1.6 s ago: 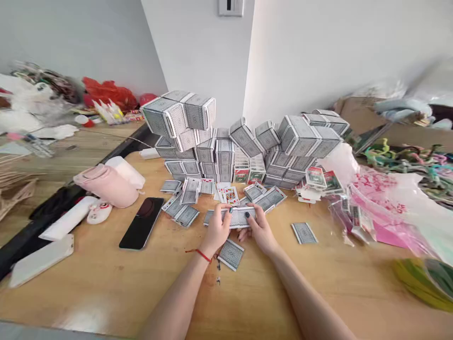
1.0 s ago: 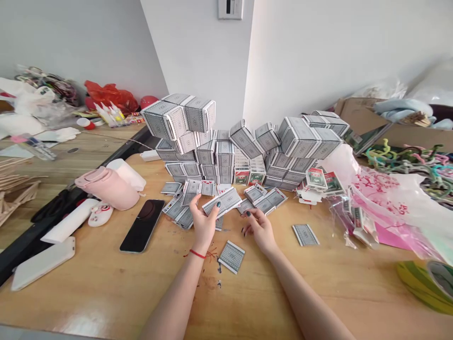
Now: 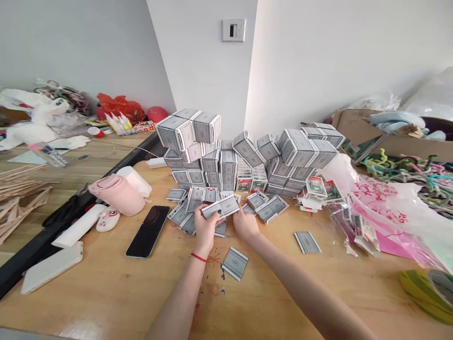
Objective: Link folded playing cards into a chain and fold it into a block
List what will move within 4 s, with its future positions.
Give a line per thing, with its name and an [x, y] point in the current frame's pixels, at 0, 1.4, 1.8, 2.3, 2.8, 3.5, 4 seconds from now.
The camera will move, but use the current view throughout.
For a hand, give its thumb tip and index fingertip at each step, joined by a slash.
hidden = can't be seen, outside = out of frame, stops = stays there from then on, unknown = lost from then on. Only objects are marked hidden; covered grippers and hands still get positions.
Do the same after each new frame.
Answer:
chain of linked folded playing cards: [221, 208] [226, 216] [229, 221] [232, 222] [234, 223] [236, 225] [238, 225]
red number playing card: [229, 195] [258, 220] [259, 227] [257, 223] [259, 221] [256, 222] [254, 222]
left hand: [219, 212]/[209, 206] [223, 218]/[219, 210] [224, 221]/[220, 212] [226, 222]/[222, 213] [230, 223]/[224, 215] [233, 225]/[228, 216] [235, 225]/[229, 217]
right hand: [238, 216]/[232, 211] [262, 218]/[261, 210] [259, 220]/[261, 223] [260, 220]/[263, 224] [262, 220]/[264, 224] [259, 221]/[260, 227] [259, 221]/[259, 227]

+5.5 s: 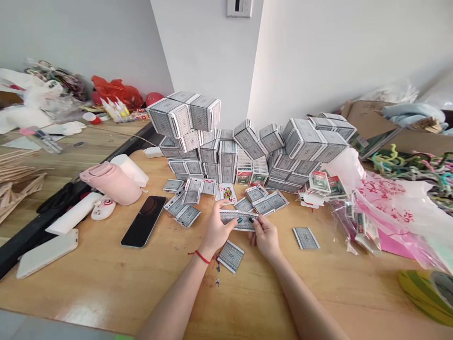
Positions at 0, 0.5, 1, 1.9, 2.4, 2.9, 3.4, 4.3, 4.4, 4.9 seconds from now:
chain of linked folded playing cards: [238, 220] [241, 218] [240, 219] [217, 205] [218, 208] [230, 209] [233, 209] [230, 207] stops
folded square playing card: [231, 256] [231, 256] [231, 256] [234, 246] [244, 228] [249, 218] [250, 216] [245, 219] stops
left hand: [236, 220]/[230, 204] [245, 223]/[241, 217] [244, 224]/[239, 219] [213, 202]/[210, 198] [220, 207]/[223, 200] [228, 209]/[234, 202] [226, 205]/[235, 202] stops
right hand: [252, 219]/[252, 227] [256, 215]/[258, 224] [255, 216]/[254, 224] [230, 257]/[231, 234] [240, 233]/[240, 224] [255, 218]/[255, 212] [254, 221]/[255, 207] [248, 221]/[246, 216] [247, 222]/[245, 216] [250, 219]/[245, 214]

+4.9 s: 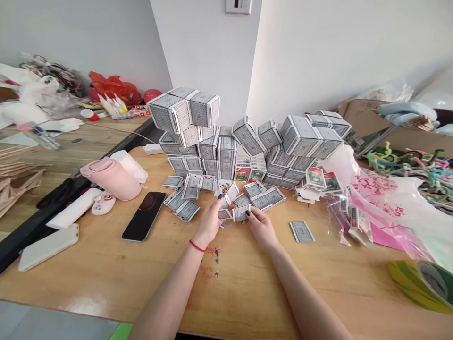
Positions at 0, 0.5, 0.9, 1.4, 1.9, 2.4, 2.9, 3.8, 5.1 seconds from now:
right hand: [248, 213]/[243, 208] [247, 213]/[242, 209] [247, 214]/[243, 210] [251, 213]/[248, 208] [255, 208]/[248, 217] [250, 211]/[247, 218] [245, 214]/[243, 219] [247, 213]/[245, 214] [243, 220]/[246, 219]

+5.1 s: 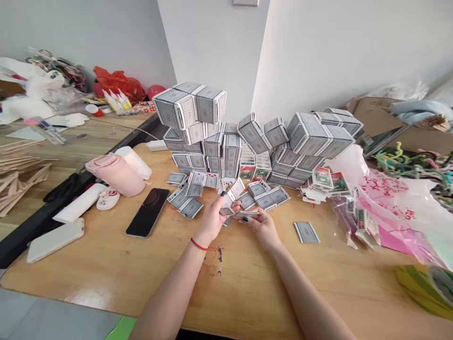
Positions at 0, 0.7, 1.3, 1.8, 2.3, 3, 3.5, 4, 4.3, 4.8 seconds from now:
chain of linked folded playing cards: [231, 198] [238, 200] [238, 201] [240, 201] [240, 202] [236, 206] [236, 211] [239, 208] [241, 207] [237, 201]
left hand: [227, 196]/[232, 194] [235, 201]/[238, 195] [240, 207]/[242, 198] [240, 208]/[244, 199] [239, 207]/[244, 200] [224, 201]/[239, 195] [227, 204]/[247, 206] [229, 206]/[245, 195] [231, 206]/[245, 195] [242, 209]/[246, 199]
right hand: [247, 219]/[250, 218] [246, 218]/[246, 216] [247, 216]/[248, 214] [247, 217]/[250, 216] [246, 218]/[246, 216] [243, 223]/[238, 220] [239, 227]/[233, 224] [242, 225]/[238, 223] [242, 224]/[240, 223] [254, 217]/[252, 211]

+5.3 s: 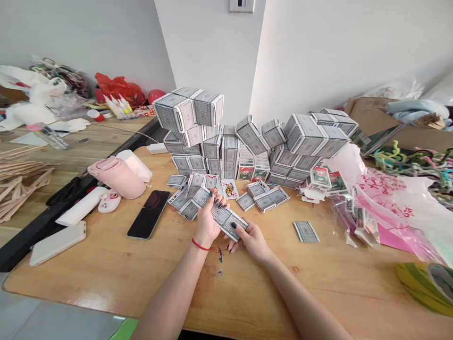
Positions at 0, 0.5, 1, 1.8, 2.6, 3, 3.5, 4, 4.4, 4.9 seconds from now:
chain of linked folded playing cards: [219, 213] [221, 213] [226, 212] [211, 193] [213, 193] [213, 195] [216, 195] [215, 194] stops
face playing card: [229, 189] [229, 189] [229, 189] [230, 188] [242, 195] [236, 222] [234, 225] [238, 223] [237, 227] [230, 223]
left hand: [216, 195]/[215, 192] [219, 195]/[218, 196] [227, 200]/[229, 195] [219, 201]/[211, 185] [211, 198]/[211, 190] [211, 199]/[213, 196] [214, 199]/[215, 198] [213, 199]/[214, 197] [211, 199]/[213, 197] [211, 199]/[213, 193]
right hand: [235, 225]/[233, 227] [234, 227]/[234, 229] [236, 226]/[237, 227] [237, 206]/[229, 204] [250, 197]/[252, 198] [243, 227]/[239, 224] [243, 230]/[236, 226] [247, 228]/[239, 225] [244, 233]/[236, 228] [247, 236]/[233, 225]

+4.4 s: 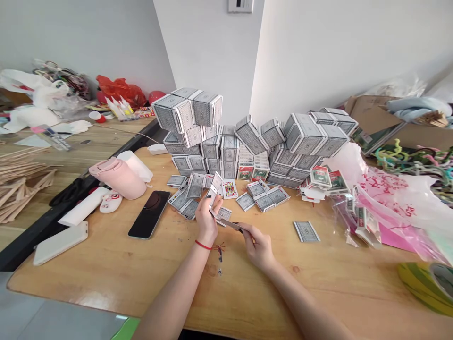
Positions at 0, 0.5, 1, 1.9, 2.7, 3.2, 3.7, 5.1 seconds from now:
chain of linked folded playing cards: [214, 194] [212, 194] [212, 194] [214, 196] [216, 197] [216, 197] [217, 199] [229, 212]
left hand: [211, 199]/[213, 197] [211, 199]/[213, 193] [212, 199]/[210, 189] [212, 198]/[214, 192] [213, 200]/[219, 194] [215, 200]/[220, 193] [217, 199]/[226, 198] unknown
right hand: [244, 233]/[236, 228] [247, 236]/[233, 225] [248, 243]/[233, 229] [246, 240]/[234, 230] [237, 246]/[227, 232] [240, 240]/[230, 232] [239, 240]/[228, 229] [240, 229]/[234, 224]

